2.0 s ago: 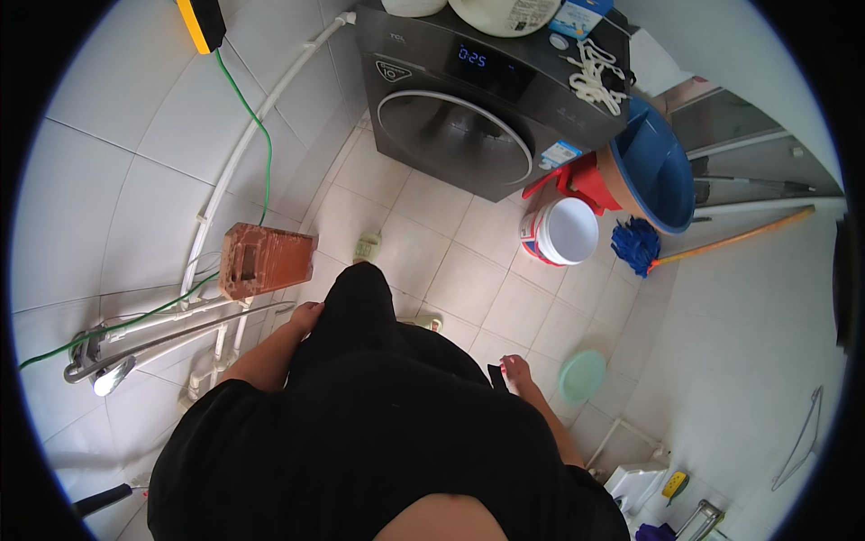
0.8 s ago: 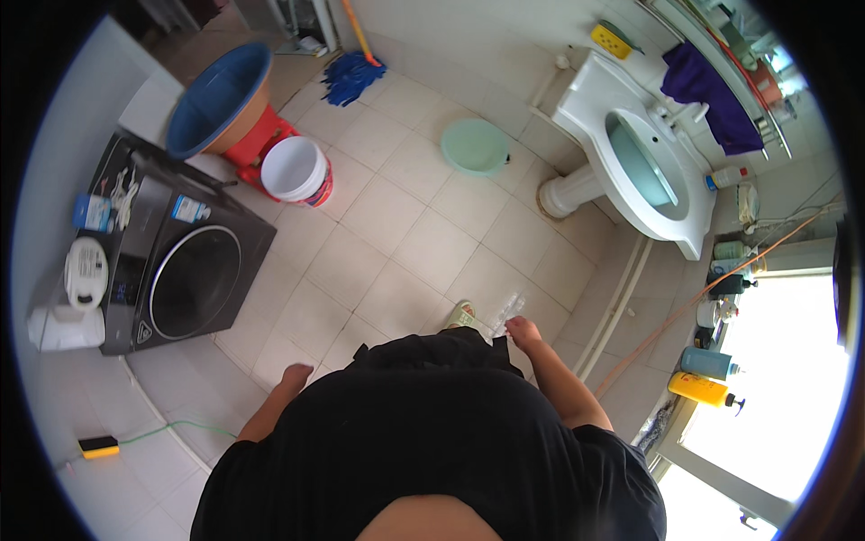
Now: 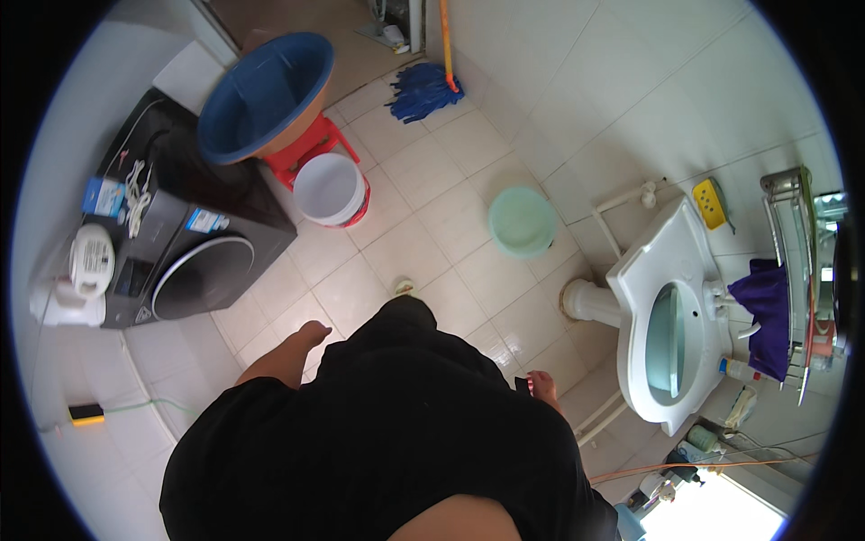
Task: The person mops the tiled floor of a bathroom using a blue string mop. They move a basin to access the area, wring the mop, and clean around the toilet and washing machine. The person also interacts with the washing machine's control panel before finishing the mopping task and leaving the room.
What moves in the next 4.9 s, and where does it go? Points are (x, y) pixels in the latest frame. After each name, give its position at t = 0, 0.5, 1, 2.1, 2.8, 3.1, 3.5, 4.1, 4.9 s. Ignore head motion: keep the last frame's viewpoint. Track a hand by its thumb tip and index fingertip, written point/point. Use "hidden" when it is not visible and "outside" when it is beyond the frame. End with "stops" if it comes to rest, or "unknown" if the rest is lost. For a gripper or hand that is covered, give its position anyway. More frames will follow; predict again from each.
blue string mop with wooden handle: (447, 54) (447, 54) (447, 54) (462, 18) (527, 133) (533, 121) (509, 122) (432, 81) (407, 34)
left hand: (331, 332)/(322, 336) (370, 202)/(366, 209) (401, 105)/(396, 108) outside (539, 170)/(549, 159) (547, 191)/(554, 179) (527, 155)/(532, 155) (440, 83)/(442, 81) (422, 25)/(428, 21)
right hand: (531, 374)/(529, 377) (534, 313)/(533, 320) (545, 70)/(543, 74) outside (725, 152)/(710, 154) unknown

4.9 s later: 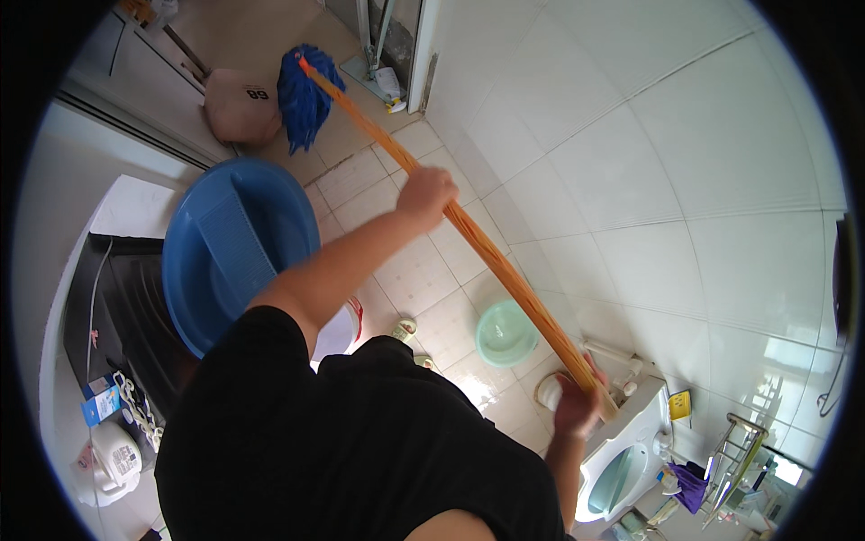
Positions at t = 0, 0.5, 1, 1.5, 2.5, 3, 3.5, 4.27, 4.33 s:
blue string mop with wooden handle: (412, 168) (439, 244) (566, 328) (495, 209) (479, 190) (606, 363) (585, 376) (482, 414) (485, 423)
left hand: (441, 203)/(451, 199) (456, 282)/(467, 267) (578, 386)/(586, 375) (497, 242)/(501, 238) (456, 212)/(457, 203) (564, 366)/(579, 360) (575, 388)/(580, 381) (464, 381)/(470, 365) (469, 396)/(478, 381)
right hand: (600, 387)/(597, 368) (562, 412)/(568, 390) (722, 540)/(715, 533) (644, 390)/(645, 373) (703, 314)/(689, 297) (680, 537)/(675, 528) outside outside/(601, 532) outside

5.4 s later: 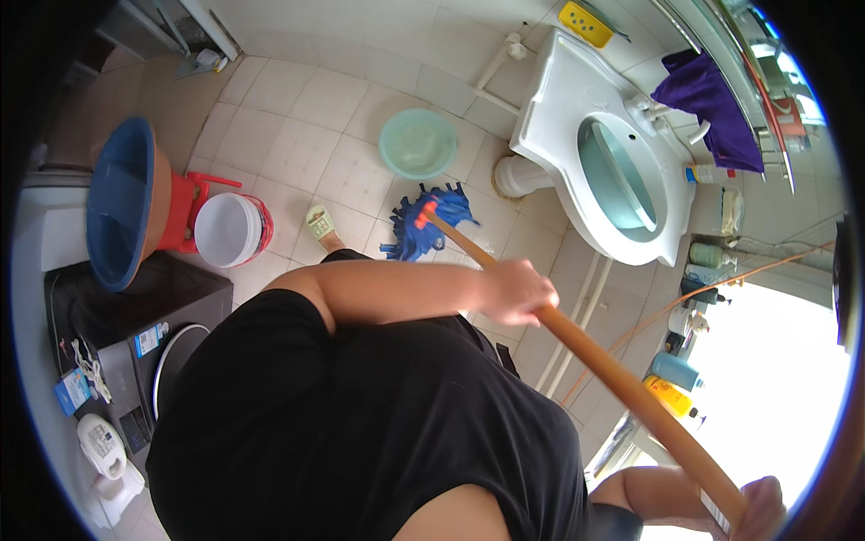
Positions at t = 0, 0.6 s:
blue string mop with wooden handle: (500, 273) (366, 168)
left hand: (526, 312)/(536, 296) (363, 169)/(370, 152)
right hand: (773, 496)/(772, 474) (484, 257)/(504, 214)

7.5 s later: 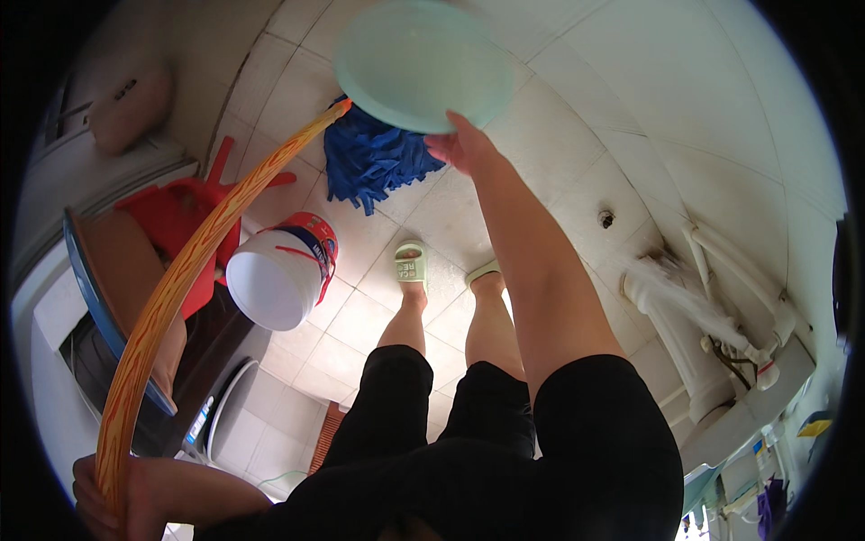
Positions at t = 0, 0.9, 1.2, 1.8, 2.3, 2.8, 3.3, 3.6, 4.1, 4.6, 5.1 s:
blue string mop with wooden handle: hidden hidden hidden hidden outside (682, 506) (650, 508) (711, 456) stops
small light green plastic basin: (420, 66) (395, 33) stops
right hand: (451, 117)/(441, 126) (520, 368)/(513, 349) (429, 380)/(407, 352) (523, 404)/(491, 385) (545, 478)/(596, 445) (696, 506)/(698, 505) (665, 501)/(667, 502) (684, 477)/(690, 468) (632, 449)/(634, 437) (692, 297)/(694, 282) (695, 294)/(691, 290)

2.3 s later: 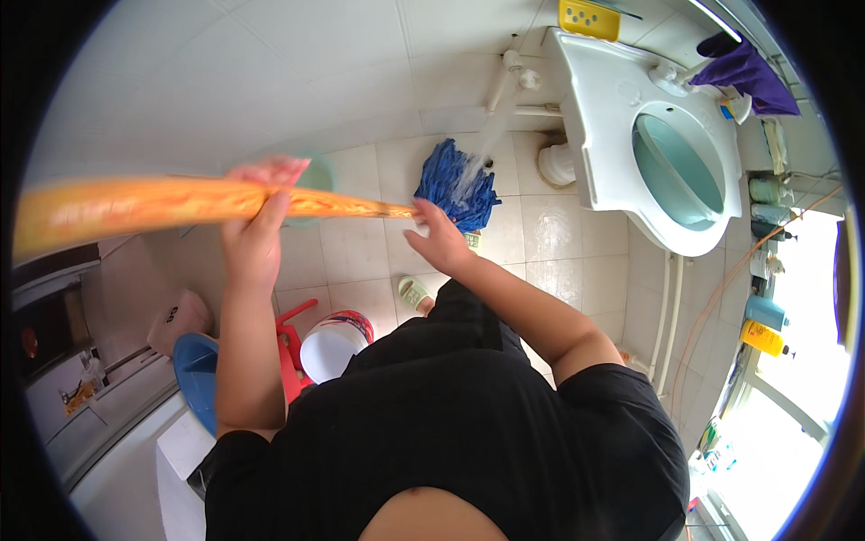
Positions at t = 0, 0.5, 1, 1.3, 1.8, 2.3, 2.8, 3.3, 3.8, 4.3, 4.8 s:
blue string mop with wooden handle: (358, 207) (520, 163) (585, 207) (571, 140) stops
left hand: (282, 192)/(273, 174) (449, 137)/(446, 106) (457, 134)/(469, 143) (469, 125)/(474, 130) (492, 114)/(498, 119) (482, 109)/(491, 114) (500, 124)/(504, 128) (433, 121)/(430, 125) (330, 171)/(327, 173) (395, 314)/(366, 307) (523, 431)/(525, 423)
right hand: (410, 233)/(420, 204) (509, 149)/(515, 147) (593, 193)/(601, 192) (575, 168)/(588, 164) (521, 204)/(520, 201) (507, 128)/(502, 123) (502, 125)/(504, 127) (499, 183)/(498, 184) (499, 213)/(510, 209) (502, 237)/(494, 205) (513, 307)/(514, 287)

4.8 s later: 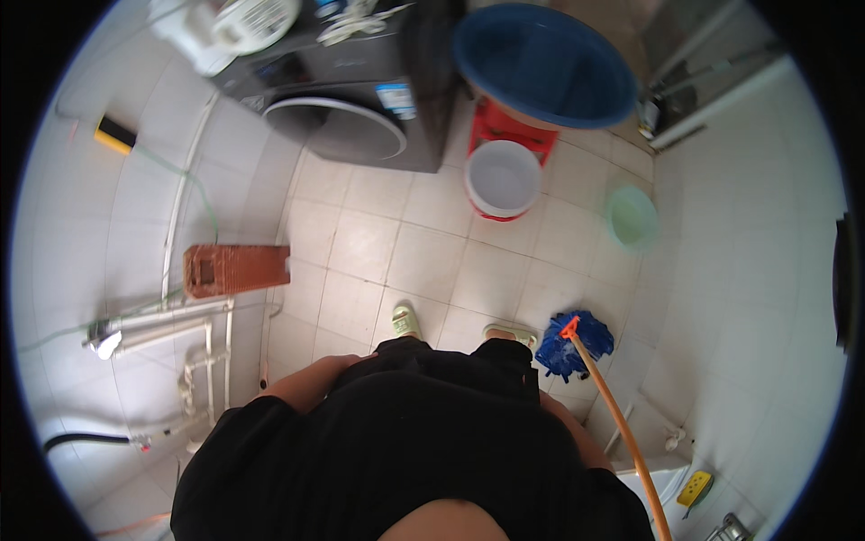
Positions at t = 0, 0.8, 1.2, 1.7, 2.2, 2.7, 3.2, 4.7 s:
left hand: (381, 364)/(376, 361) (295, 268)/(303, 269) (290, 257)/(298, 259) (243, 245)/(250, 248) (228, 241)/(235, 244) (225, 245)/(231, 247) (225, 245)/(231, 247) (224, 233)/(230, 235)
right hand: (522, 387)/(527, 387) (409, 248)/(421, 244) (320, 117)/(337, 124) (329, 108)/(342, 117) (339, 228)/(349, 232) (342, 105)/(324, 80) stops

